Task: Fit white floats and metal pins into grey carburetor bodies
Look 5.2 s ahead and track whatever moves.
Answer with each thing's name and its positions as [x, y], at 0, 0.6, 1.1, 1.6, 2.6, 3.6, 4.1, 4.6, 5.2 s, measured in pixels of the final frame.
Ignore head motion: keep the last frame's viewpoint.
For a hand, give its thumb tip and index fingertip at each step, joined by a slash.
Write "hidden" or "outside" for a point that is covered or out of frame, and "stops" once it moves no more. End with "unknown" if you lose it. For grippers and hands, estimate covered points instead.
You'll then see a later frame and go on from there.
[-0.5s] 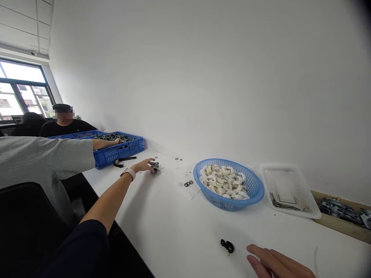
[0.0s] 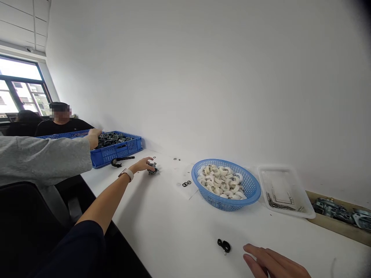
grey carburetor body: [152, 168] [198, 179] [243, 246] [262, 234] [258, 251] [253, 251] [251, 252] [254, 258] [253, 259]
white plastic float: hidden hidden hidden hidden hidden [238, 187] [257, 209] [252, 242] [252, 249]
left hand: [154, 165]/[153, 163] [198, 169]/[200, 169] [238, 218]/[241, 224] [237, 233]/[240, 228] [251, 272]/[248, 244] [245, 265]/[248, 235] [242, 266]/[250, 234] [239, 266]/[249, 235] [237, 266]/[248, 215]

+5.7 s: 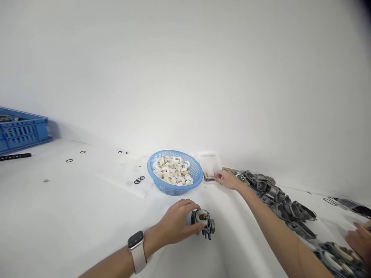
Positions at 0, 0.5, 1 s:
right hand: [212, 179]/[212, 176] [202, 175]/[202, 172] [208, 175]/[208, 173]

